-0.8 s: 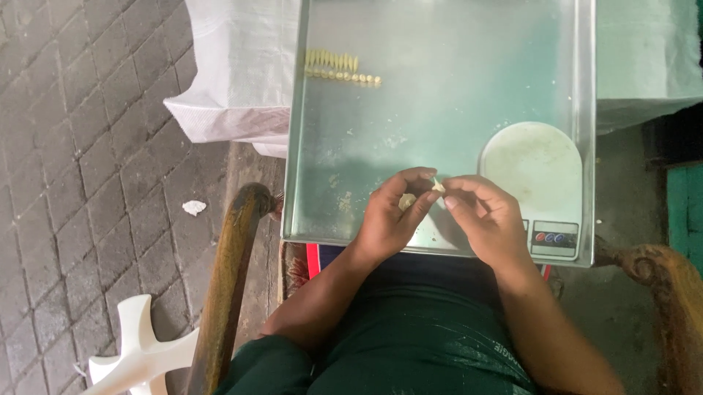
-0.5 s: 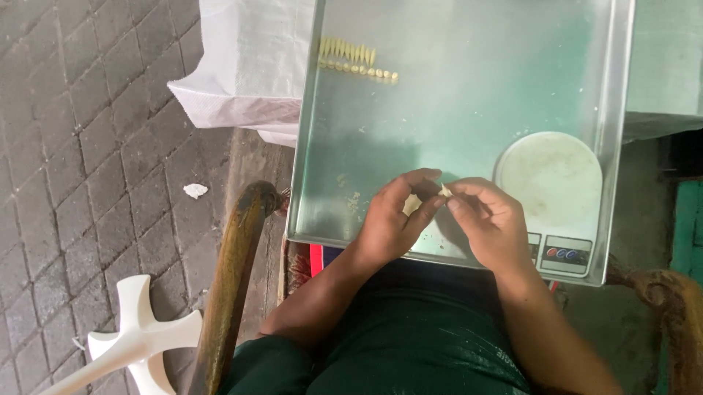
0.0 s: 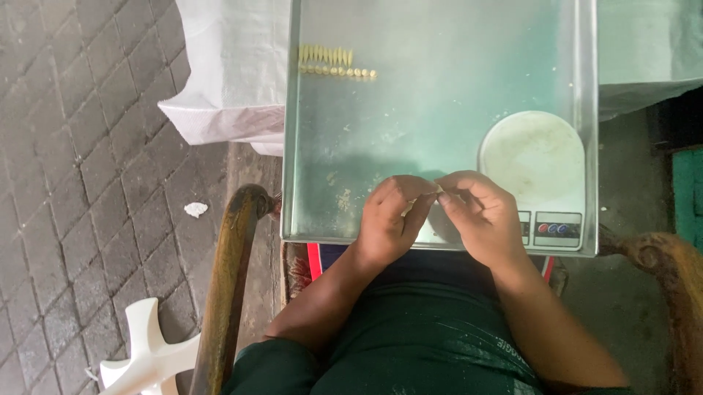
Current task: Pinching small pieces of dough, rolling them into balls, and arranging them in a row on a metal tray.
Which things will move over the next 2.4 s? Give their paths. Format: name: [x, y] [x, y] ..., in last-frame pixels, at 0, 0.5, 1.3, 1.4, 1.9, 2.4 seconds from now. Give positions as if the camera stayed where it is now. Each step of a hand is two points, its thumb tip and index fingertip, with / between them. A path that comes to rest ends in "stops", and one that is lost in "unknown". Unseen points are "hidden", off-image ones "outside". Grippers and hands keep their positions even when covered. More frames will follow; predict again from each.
left hand: [437, 194]/[431, 191] [434, 200]/[419, 178] [443, 202]/[433, 190] [443, 202]/[435, 189] [438, 197]/[429, 182] [441, 199]/[436, 192]
right hand: [440, 191]/[437, 185] [443, 202]/[443, 192] [453, 200]/[450, 192] [455, 198]/[450, 192] [447, 200]/[446, 189] [449, 196]/[446, 190]

